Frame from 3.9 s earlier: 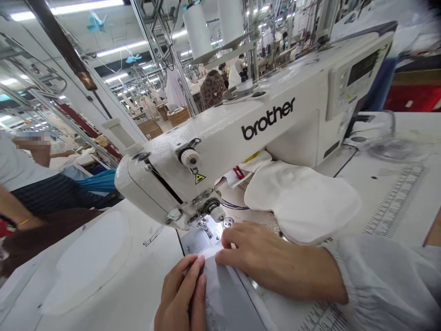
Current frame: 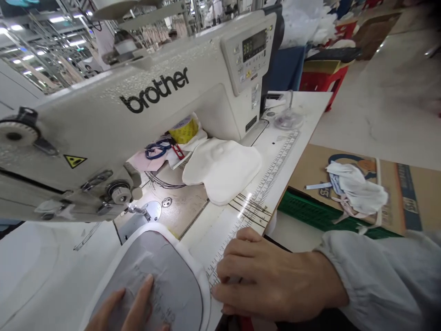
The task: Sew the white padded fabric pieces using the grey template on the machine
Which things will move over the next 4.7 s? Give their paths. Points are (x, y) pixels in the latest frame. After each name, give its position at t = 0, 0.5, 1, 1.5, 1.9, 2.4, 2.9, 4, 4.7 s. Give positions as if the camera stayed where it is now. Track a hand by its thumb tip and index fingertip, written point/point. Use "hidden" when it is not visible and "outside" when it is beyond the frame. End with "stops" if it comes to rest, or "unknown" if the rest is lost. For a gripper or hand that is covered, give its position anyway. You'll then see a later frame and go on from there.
grey template on white padded fabric: (155, 287) (154, 286) (148, 308) (151, 313) (149, 312) (147, 313) (149, 311) (143, 314) (139, 317)
right hand: (223, 307)/(225, 295) (221, 304)/(211, 296) (219, 330)/(212, 325) outside outside outside outside (153, 242)/(153, 243) (167, 322)/(161, 306)

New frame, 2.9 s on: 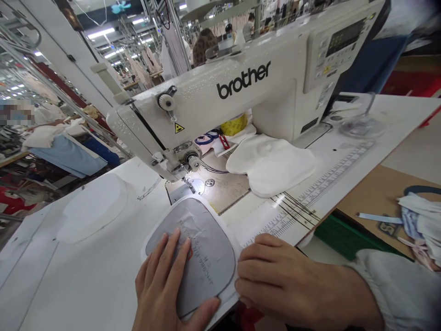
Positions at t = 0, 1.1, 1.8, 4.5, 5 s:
grey template on white padded fabric: (193, 255) (188, 255) (186, 255) (193, 221) (190, 223)
left hand: (200, 288)/(187, 242) (208, 287)/(189, 241) (187, 281)/(190, 244) unknown
right hand: (246, 292)/(243, 295) (200, 207)/(199, 208) (211, 264)/(203, 255) (203, 240)/(191, 208) (199, 234)/(191, 207)

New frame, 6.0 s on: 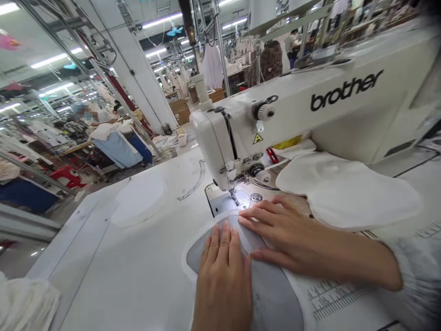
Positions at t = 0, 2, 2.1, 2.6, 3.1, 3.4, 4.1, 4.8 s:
grey template on white padded fabric: (248, 280) hidden (217, 219) (217, 215) (217, 213) (217, 214) (212, 212) (205, 211)

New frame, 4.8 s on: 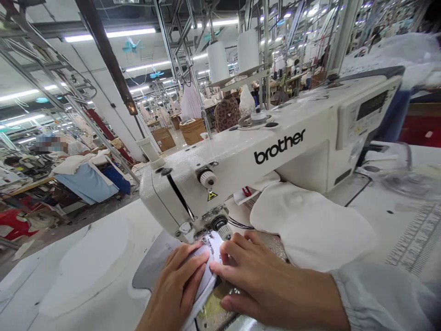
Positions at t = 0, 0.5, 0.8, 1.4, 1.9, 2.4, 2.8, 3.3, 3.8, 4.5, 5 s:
grey template on white padded fabric: (172, 274) (171, 277) (170, 279) (171, 291) (175, 290) (178, 290) (182, 293) (182, 296) (182, 292) (179, 289) (176, 282)
left hand: (200, 268)/(210, 257) (202, 267)/(210, 258) (201, 275)/(210, 261) (202, 273)/(208, 256) (204, 271)/(207, 256) (198, 277)/(206, 254) (203, 272)/(203, 249) (200, 285)/(206, 254) (204, 273)/(203, 250) (205, 273)/(206, 253) (202, 260)/(200, 244)
right hand: (224, 307)/(219, 278) (223, 303)/(219, 275) (223, 303)/(221, 280) (224, 301)/(225, 279) (224, 300)/(225, 276) (224, 300)/(227, 280) (225, 291)/(230, 277) (229, 318)/(237, 301) (227, 299)/(237, 291) (229, 290)/(239, 289) (228, 280)/(231, 276)

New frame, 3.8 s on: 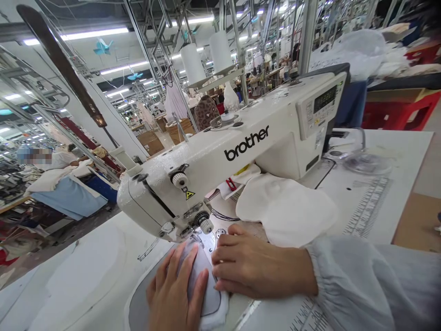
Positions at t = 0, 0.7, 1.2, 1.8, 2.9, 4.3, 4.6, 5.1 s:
grey template on white padded fabric: (175, 290) (172, 287) (169, 282) (164, 286) (162, 295) (172, 293) (174, 293) (184, 290)
left hand: (196, 268)/(195, 248) (198, 269)/(197, 251) (194, 257)/(191, 243) (192, 263)/(199, 252) (187, 267)/(197, 250) stops
right hand: (216, 287)/(226, 279) (218, 279)/(228, 277) (217, 271)/(220, 266) (217, 266)/(219, 268) (221, 257)/(211, 264) (222, 255)/(220, 258) (222, 254)/(219, 257) (221, 258)/(222, 264)

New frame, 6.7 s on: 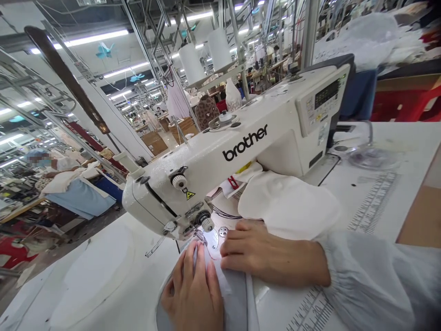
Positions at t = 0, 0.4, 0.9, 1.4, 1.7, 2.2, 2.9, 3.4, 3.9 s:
grey template on white padded fabric: (207, 291) (207, 291) (205, 287) (199, 284) (198, 283) (195, 278) (191, 281) (190, 275) (187, 275)
left hand: (202, 262)/(199, 245) (203, 264)/(199, 245) (203, 256)/(200, 242) (197, 250)/(197, 239) (197, 249)/(197, 240) (196, 247)/(198, 240) (197, 242)/(195, 260) (195, 243)/(196, 248) (196, 248)/(197, 241)
right hand: (229, 263)/(229, 269) (229, 263)/(228, 271) (226, 259)/(227, 264) (224, 253)/(220, 255) (225, 253)/(220, 255) (223, 253)/(222, 256) (225, 258)/(215, 255) (223, 257)/(221, 259) (215, 263)/(219, 264)

